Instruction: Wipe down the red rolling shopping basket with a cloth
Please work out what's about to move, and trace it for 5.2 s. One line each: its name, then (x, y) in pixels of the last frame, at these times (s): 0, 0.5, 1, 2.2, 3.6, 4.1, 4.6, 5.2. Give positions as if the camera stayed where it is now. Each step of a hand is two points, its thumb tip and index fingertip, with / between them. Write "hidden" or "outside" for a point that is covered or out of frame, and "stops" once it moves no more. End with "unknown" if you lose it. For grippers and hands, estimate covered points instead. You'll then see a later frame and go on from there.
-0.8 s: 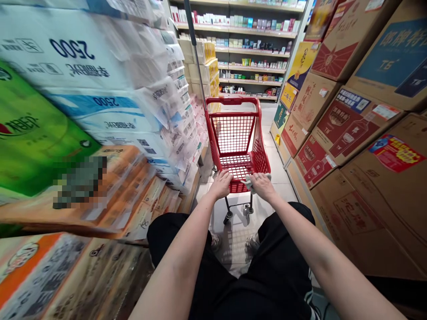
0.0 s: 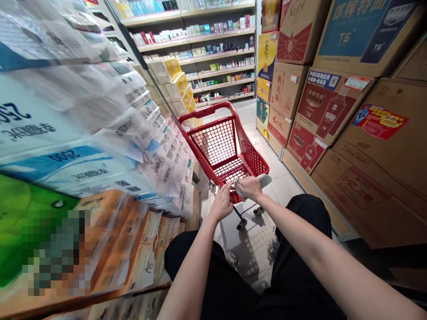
grey wiping cloth: (262, 181) (262, 178) (260, 184) (254, 192) (254, 197) (252, 201) (253, 198) (261, 191)
left hand: (228, 203)/(235, 182) (244, 182)/(243, 178) (244, 184)/(242, 181) (245, 185)/(243, 182) (245, 180)/(244, 177) stops
right hand: (237, 182)/(241, 186) (260, 174)/(262, 179) (248, 189)/(250, 187) (256, 191)/(254, 188) (256, 195)/(256, 190) (257, 194)/(259, 193) (259, 191)/(262, 192) (264, 188)/(268, 185)

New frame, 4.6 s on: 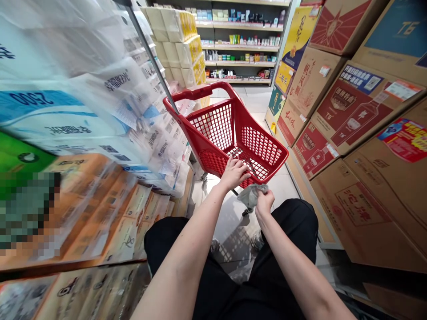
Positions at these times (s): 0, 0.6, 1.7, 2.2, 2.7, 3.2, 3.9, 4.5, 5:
red rolling shopping basket: (230, 140) (231, 140) (230, 142) (231, 142) (234, 143) (236, 144) (234, 147) stops
grey wiping cloth: (252, 195) (263, 190) (255, 189) (244, 184) (257, 188) (274, 187) (261, 178) (281, 177) (267, 171)
left hand: (250, 175)/(249, 172) (251, 175)/(250, 171) (241, 172)/(248, 162) (235, 175)/(244, 162) (243, 174)/(250, 165) (246, 166)/(246, 164) (257, 171)/(258, 168) (241, 164)/(239, 165) (239, 164)/(238, 165)
right hand: (259, 188)/(262, 189) (268, 187)/(272, 185) (260, 185)/(256, 178) (249, 182)/(250, 181) (260, 186)/(262, 185) (277, 185)/(277, 184) (266, 172)/(264, 169) (290, 174)/(288, 170) (266, 170)/(270, 163)

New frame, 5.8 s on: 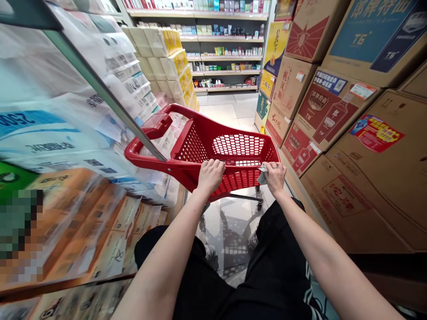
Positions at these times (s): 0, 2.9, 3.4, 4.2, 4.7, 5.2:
red rolling shopping basket: (212, 154) (207, 151) (206, 152) (204, 155) stops
grey wiping cloth: (263, 174) (259, 182) (256, 180) (251, 184) (247, 186) (239, 187)
right hand: (265, 169)/(265, 164) (265, 176)/(265, 177) (263, 172)/(264, 171) (257, 179)/(257, 171) (250, 180)/(248, 174) (242, 181)/(239, 172)

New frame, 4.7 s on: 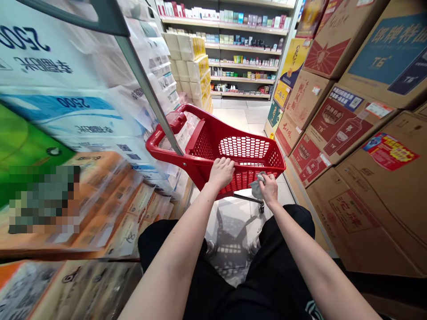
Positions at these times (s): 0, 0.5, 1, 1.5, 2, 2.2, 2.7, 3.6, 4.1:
grey wiping cloth: (258, 187) (250, 186) (248, 186) (251, 180) (243, 180) (250, 193) (243, 191) (236, 170) (277, 173)
left hand: (235, 168)/(233, 168) (235, 168)/(234, 167) (235, 170)/(234, 168) (228, 164)/(229, 163) (226, 162)/(224, 165) stops
right hand: (262, 181)/(260, 175) (254, 181)/(252, 172) (252, 184)/(250, 174) (254, 180)/(253, 172) (245, 180)/(245, 173) (251, 190)/(250, 183) (245, 187)/(243, 181) (238, 168)/(238, 157) (280, 171)/(282, 168)

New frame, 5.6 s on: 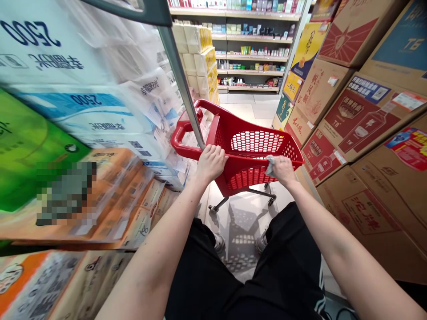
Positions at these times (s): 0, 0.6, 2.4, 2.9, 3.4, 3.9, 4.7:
red rolling shopping basket: (238, 149) (245, 150) stops
grey wiping cloth: (270, 166) (251, 165) hidden (257, 173) (250, 200) (240, 194) (253, 192)
left hand: (228, 157)/(225, 158) (235, 159)/(233, 156) (236, 160)/(239, 155) (236, 159)/(240, 154) (234, 161)/(238, 156) (234, 160)/(238, 156) (232, 158)/(236, 154)
right hand: (275, 164)/(273, 159) (252, 162)/(249, 155) unknown

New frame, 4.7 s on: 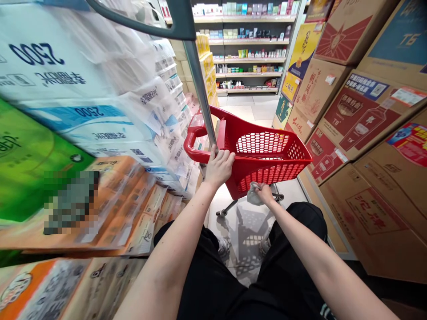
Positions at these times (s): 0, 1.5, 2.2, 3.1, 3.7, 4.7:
red rolling shopping basket: (247, 153) (250, 150) (251, 150) (249, 150) (248, 150) (260, 143)
grey wiping cloth: (255, 194) (241, 163) hidden (241, 187) (236, 195) (251, 150)
left hand: (231, 161)/(235, 157) (217, 148)/(215, 154) (215, 147)/(213, 153) (216, 148)/(215, 154) (218, 148)/(217, 154) (231, 148)/(236, 143)
right hand: (257, 189)/(254, 185) (239, 157)/(230, 150) unknown

